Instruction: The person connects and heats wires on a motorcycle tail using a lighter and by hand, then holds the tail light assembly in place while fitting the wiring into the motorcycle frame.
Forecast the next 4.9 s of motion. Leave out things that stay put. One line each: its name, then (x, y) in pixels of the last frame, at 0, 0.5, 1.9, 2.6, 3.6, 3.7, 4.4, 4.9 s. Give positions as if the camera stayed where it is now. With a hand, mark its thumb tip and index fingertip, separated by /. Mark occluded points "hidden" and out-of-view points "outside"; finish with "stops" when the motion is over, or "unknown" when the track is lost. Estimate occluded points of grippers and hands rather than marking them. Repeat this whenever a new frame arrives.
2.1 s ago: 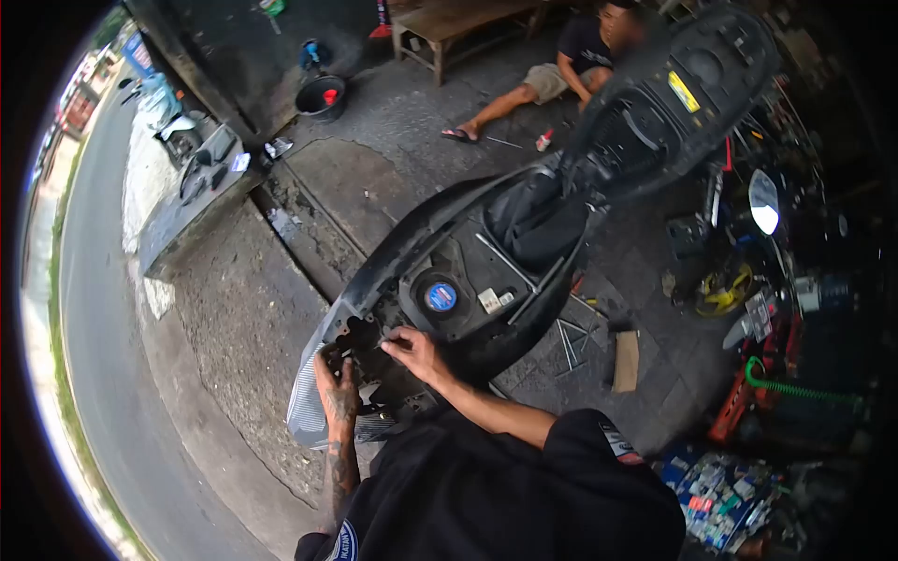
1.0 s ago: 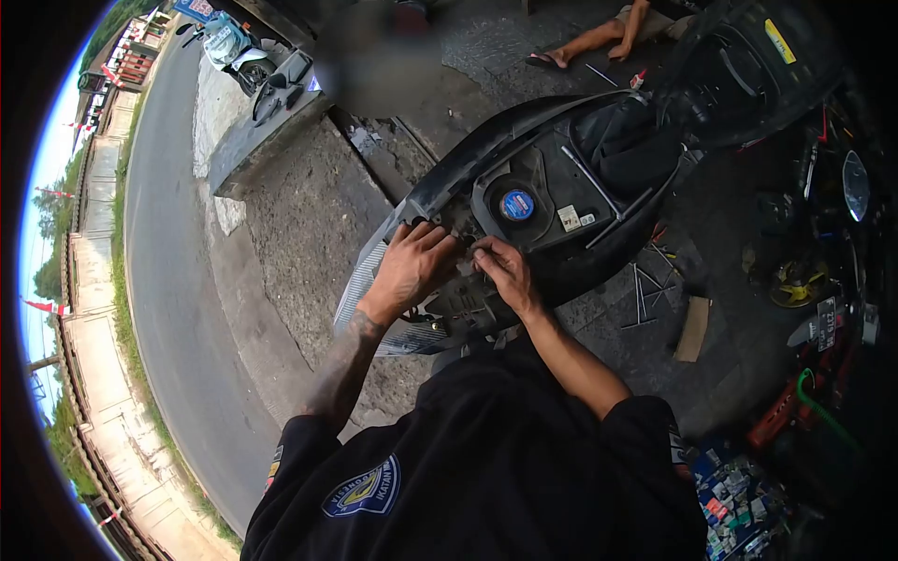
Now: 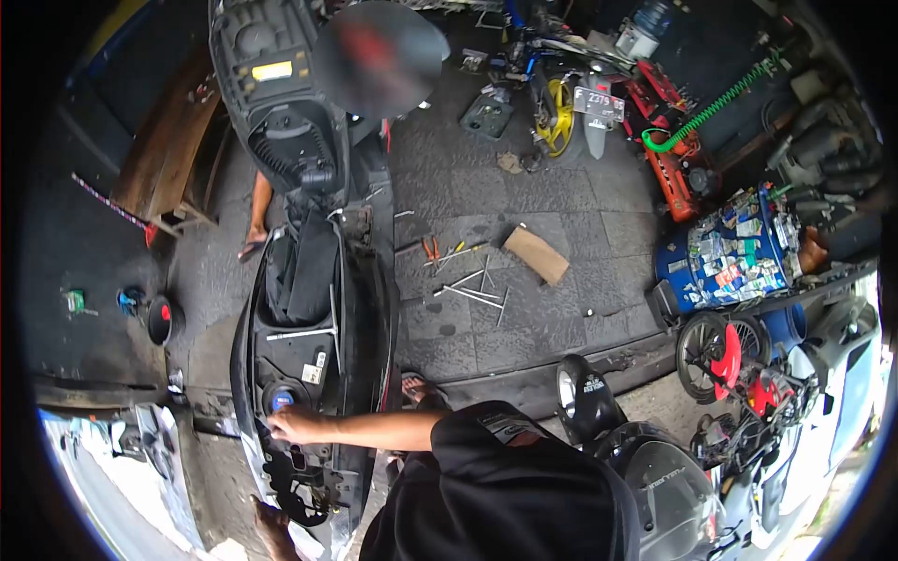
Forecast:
left hand: (249, 499)/(265, 513) (322, 502)/(337, 515) (493, 472)/(489, 464) (447, 507)/(445, 495) (429, 498)/(423, 494) (417, 485)/(406, 485) (437, 549)/(435, 547) outside/(368, 550)
right hand: (275, 438)/(278, 430) (438, 414)/(444, 415) (492, 370)/(488, 369) (409, 484)/(402, 481) (299, 482)/(289, 473) (295, 485)/(291, 477) (344, 526)/(342, 522) (357, 522)/(350, 518)

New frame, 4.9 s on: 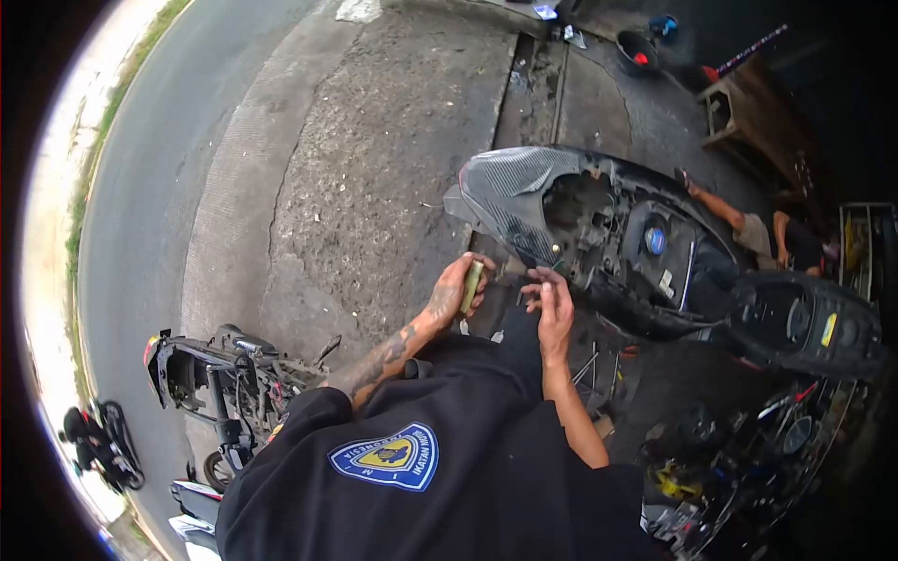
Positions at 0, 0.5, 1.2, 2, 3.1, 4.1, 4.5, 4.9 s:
yellow-green lighter: (473, 286) (533, 299) (554, 340) (534, 320) stops
left hand: (473, 259)/(490, 270) (535, 280)/(548, 282) (552, 290)/(546, 289) stops
right hand: (546, 284)/(541, 268) (526, 300)/(532, 288) (556, 336)/(558, 325) (550, 308)/(524, 317) (548, 312)/(535, 315) (549, 311)/(526, 321) (548, 312)/(532, 320) (549, 312)/(524, 323)

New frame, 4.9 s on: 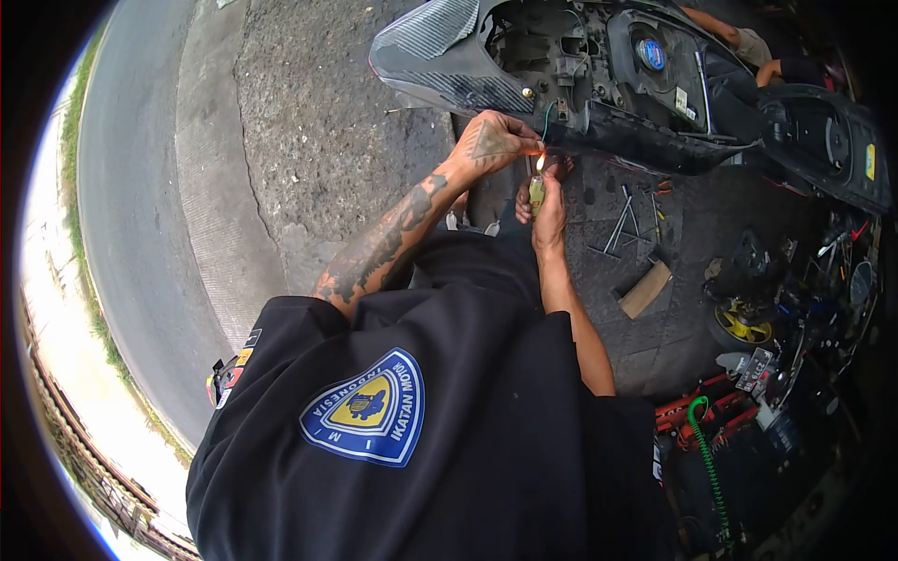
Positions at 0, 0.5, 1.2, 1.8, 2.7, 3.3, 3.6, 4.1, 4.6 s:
yellow-green lighter: (537, 192) (554, 201) (560, 177) (557, 174) (635, 300) (497, 199) (399, 211) (411, 199) (422, 187)
thin green wire: (547, 121) (546, 122) (547, 119) (546, 124) (540, 119) (552, 59) (558, 29) stops
left hand: (542, 148)/(537, 144) (541, 147)/(534, 142) (537, 149)/(525, 145) (539, 147)/(528, 141) (536, 142)/(526, 146) (500, 203)/(514, 200) (403, 217)/(401, 201) (402, 241)/(407, 229) (423, 198)/(420, 180)
right hand: (552, 171)/(528, 194) (569, 183)/(545, 184) (541, 169)/(536, 174) (543, 166)/(537, 169) (636, 279)/(622, 288) (505, 175)/(488, 156) (522, 152)/(511, 176) (523, 164)/(515, 180) (470, 187)/(468, 179)

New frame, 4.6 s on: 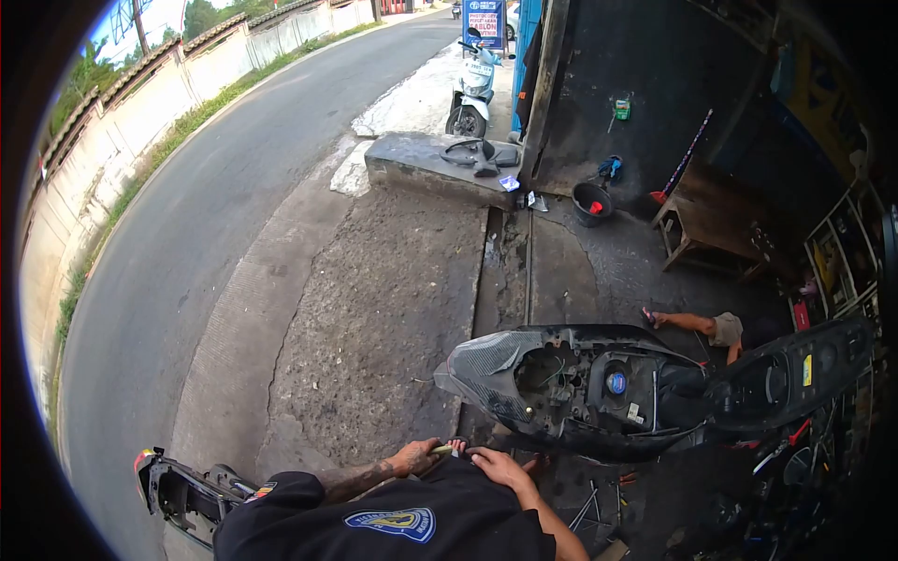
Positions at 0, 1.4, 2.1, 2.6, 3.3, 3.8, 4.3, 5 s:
thin green wire: (558, 368) (558, 368) (558, 368) (558, 368) (567, 359) (545, 395) (544, 401) (543, 411)
left hand: (440, 456)/(440, 444) (458, 481)/(467, 484) (418, 476)/(425, 481) (437, 490)/(439, 496) (555, 387)/(551, 377) (543, 394)/(546, 385) (545, 400)/(542, 398) (544, 409)/(537, 408)
right hand: (476, 458)/(474, 453) (461, 474)/(471, 472) (440, 470)/(446, 471) (580, 398)/(577, 394) (573, 365)/(573, 363) (546, 398)/(545, 399) (555, 397)/(556, 397) (554, 409)/(555, 403)

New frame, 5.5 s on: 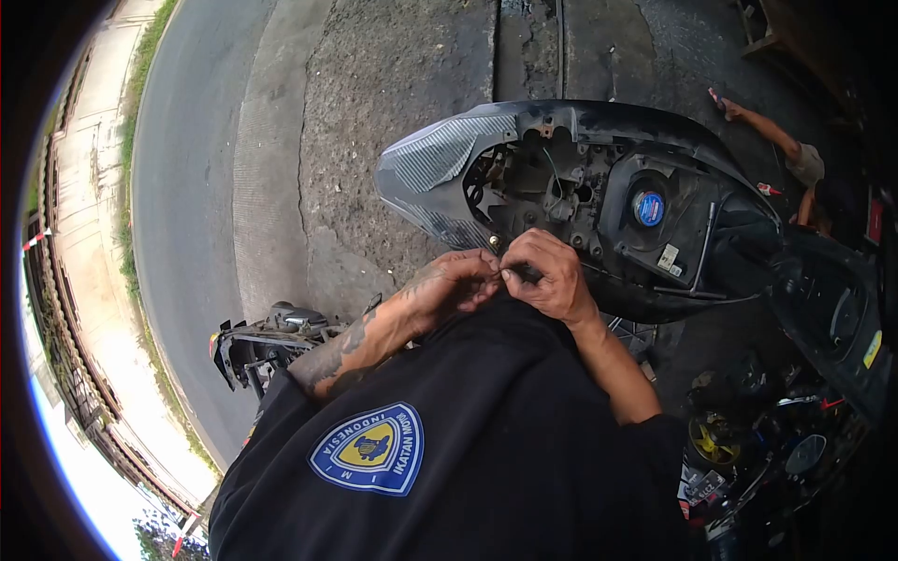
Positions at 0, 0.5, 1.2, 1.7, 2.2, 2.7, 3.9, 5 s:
thin green wire: (500, 272) (500, 261) (499, 266) (503, 261) (558, 204) (533, 170) (524, 162) (525, 162)
left hand: (495, 271)/(496, 272) (495, 267)/(492, 259) (495, 269)/(490, 267) (504, 250)/(503, 258) (509, 159)/(513, 159) (515, 159)/(514, 158) (519, 159)/(520, 154) (523, 162)/(521, 156)
right hand: (511, 268)/(513, 258) (509, 263)/(514, 255) (512, 269)/(513, 260) (522, 260)/(525, 250) (561, 210)/(563, 209) (536, 166)/(541, 166) (525, 160)/(532, 154) (526, 160)/(532, 160)

